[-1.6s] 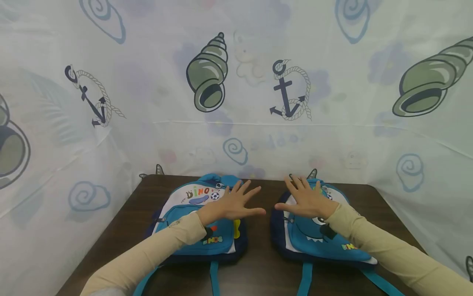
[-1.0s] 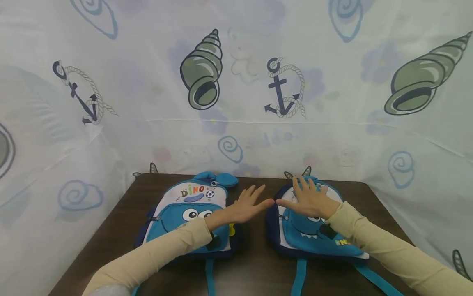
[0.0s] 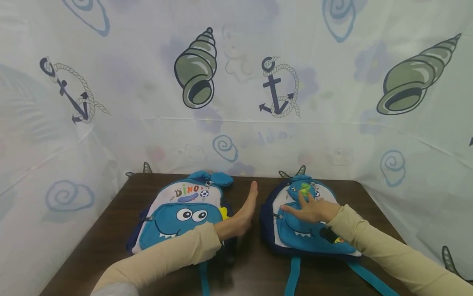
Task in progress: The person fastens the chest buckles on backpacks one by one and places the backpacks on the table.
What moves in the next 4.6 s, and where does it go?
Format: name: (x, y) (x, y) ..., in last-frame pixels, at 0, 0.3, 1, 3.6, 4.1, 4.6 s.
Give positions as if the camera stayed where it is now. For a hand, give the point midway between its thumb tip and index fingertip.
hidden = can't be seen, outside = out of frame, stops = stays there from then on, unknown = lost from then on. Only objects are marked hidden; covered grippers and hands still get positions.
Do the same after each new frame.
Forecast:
blue dinosaur backpack: (307, 220) (307, 220) (307, 218) (323, 204) (330, 202) (332, 203)
left hand: (250, 186) (250, 193) (253, 206) (328, 162) (326, 170) unknown
right hand: (285, 201) (286, 208) (286, 213) unknown

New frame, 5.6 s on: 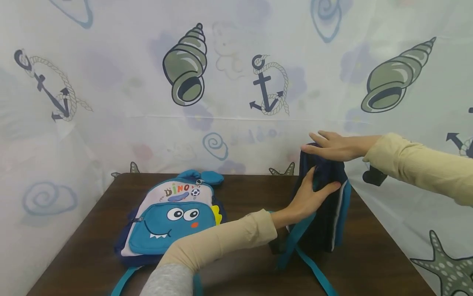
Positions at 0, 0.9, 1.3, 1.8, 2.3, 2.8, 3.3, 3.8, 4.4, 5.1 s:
blue dinosaur backpack: (324, 198) (330, 200) (332, 201) (341, 203) (349, 204) (354, 208) (346, 208) (324, 210) (298, 211) (286, 212)
left hand: (319, 172) (279, 184) (297, 196) (310, 198) (322, 202) (333, 207) (324, 208) (297, 204) (271, 202) (261, 200)
right hand: (300, 142) (305, 152) (306, 154) (321, 159) (339, 164) (352, 172) (349, 181) (335, 193) (318, 206) (310, 208)

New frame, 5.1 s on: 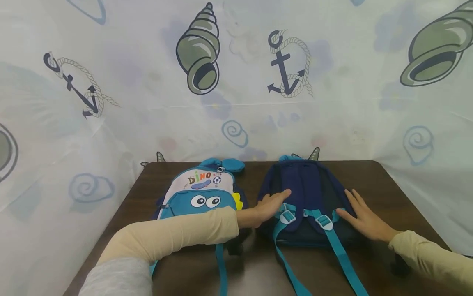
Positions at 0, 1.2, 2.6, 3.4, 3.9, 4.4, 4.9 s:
left hand: (280, 190) (285, 205) (290, 190) (299, 196) (300, 194) (278, 177) (252, 175)
right hand: (336, 199) (299, 216) (318, 189) (312, 193) (304, 188) (300, 175) (277, 172)

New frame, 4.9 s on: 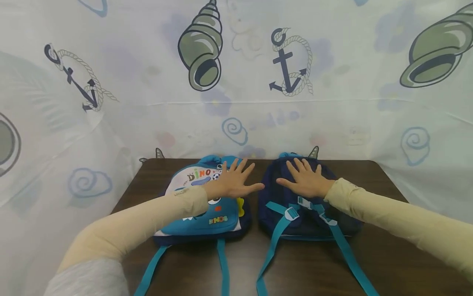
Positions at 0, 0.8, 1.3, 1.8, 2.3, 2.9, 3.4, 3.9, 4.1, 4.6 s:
blue dinosaur backpack: (202, 202) (202, 202) (202, 202) (202, 202) (200, 203) (197, 200) (195, 195) (193, 191) (192, 187) (198, 184)
left hand: (252, 173) (192, 185) (156, 193) (144, 204) (151, 203) (149, 198) (150, 182) (159, 162) (169, 153) (189, 148)
right hand: (277, 171) (232, 171) (191, 186) (183, 195) (182, 203) (182, 200) (184, 193) (186, 186) (190, 179) (204, 172)

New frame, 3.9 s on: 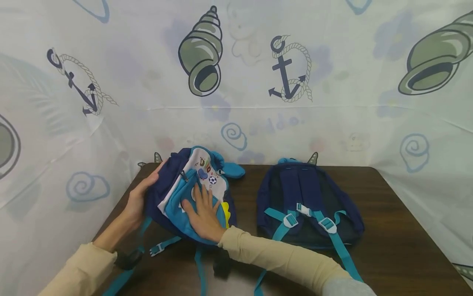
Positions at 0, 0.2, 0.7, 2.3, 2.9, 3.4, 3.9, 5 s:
blue dinosaur backpack: (191, 196) (190, 192) (197, 189) (214, 189) (216, 189) (223, 191) (238, 197) (206, 206)
left hand: (157, 166) (167, 157) (187, 152) (186, 158) (192, 191) (198, 188) (204, 189) (177, 187)
right hand: (184, 191) (188, 184) (203, 177) (179, 147) (181, 149) (198, 146) (229, 147) (215, 191)

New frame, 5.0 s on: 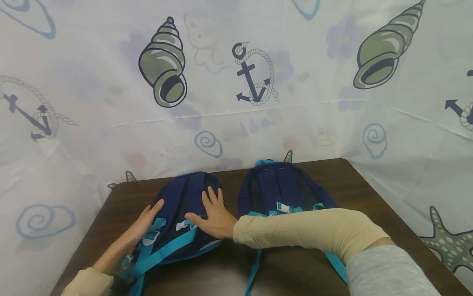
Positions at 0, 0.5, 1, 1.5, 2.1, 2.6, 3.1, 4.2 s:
blue dinosaur backpack: (183, 219) (176, 219) (171, 221) (173, 219) (169, 220) (168, 220) (168, 220) hidden
left hand: (150, 203) (154, 209) (151, 213) (136, 232) (112, 264) (106, 245) (110, 210) unknown
right hand: (191, 201) (185, 210) (186, 213) (167, 231) stops

